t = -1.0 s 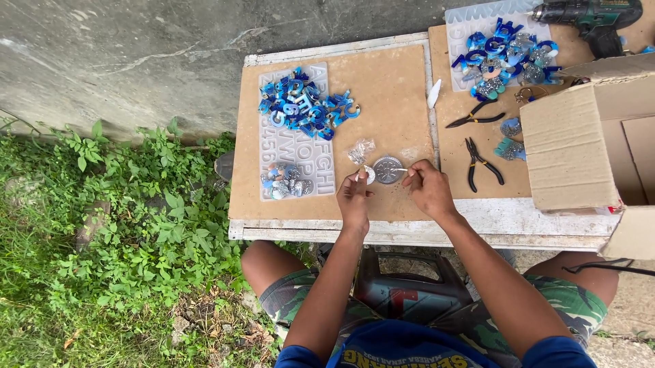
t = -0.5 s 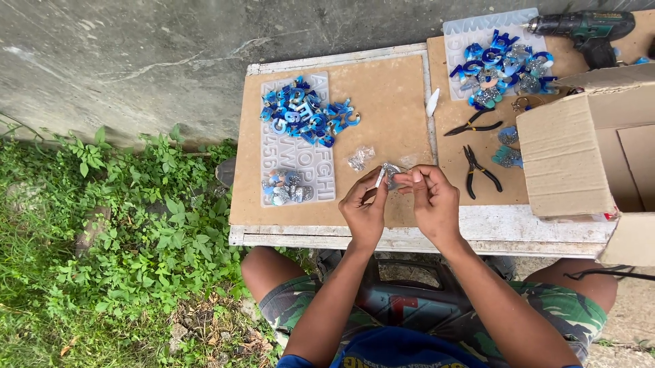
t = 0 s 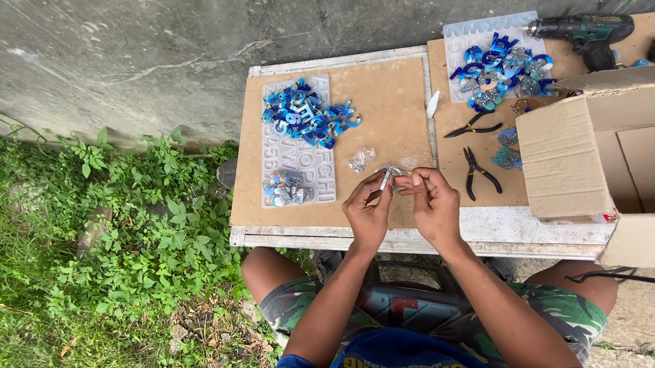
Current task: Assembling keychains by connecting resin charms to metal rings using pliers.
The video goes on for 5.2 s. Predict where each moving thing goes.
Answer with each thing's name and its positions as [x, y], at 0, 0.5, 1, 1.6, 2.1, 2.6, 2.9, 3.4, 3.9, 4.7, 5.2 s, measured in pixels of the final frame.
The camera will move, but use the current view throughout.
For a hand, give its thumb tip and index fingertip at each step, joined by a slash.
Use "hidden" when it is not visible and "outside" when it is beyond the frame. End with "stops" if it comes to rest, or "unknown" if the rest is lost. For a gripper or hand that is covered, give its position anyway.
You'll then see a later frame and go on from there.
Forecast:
white glittery resin charm: [385, 180] [384, 179] [365, 173] [369, 184] [380, 179] [382, 179] [383, 178] [374, 179] [370, 189] [378, 182] [381, 178]
left hand: [391, 180]/[388, 178] [389, 180]/[387, 176] [366, 174]/[365, 166] [366, 182]/[369, 175] [375, 179]/[379, 171] [377, 179]/[381, 171] [377, 178]/[381, 171] [381, 181]/[376, 175] [378, 188]/[374, 184] [386, 184]/[381, 179] [389, 181]/[384, 180]
right hand: [417, 176]/[410, 176] [416, 176]/[409, 177] [421, 173]/[414, 177] [407, 188]/[404, 188] [415, 173]/[411, 174] [414, 174]/[409, 173] [414, 174]/[410, 174] [417, 175]/[412, 178] [411, 187]/[407, 187] [417, 175]/[413, 175] [416, 175]/[411, 174]

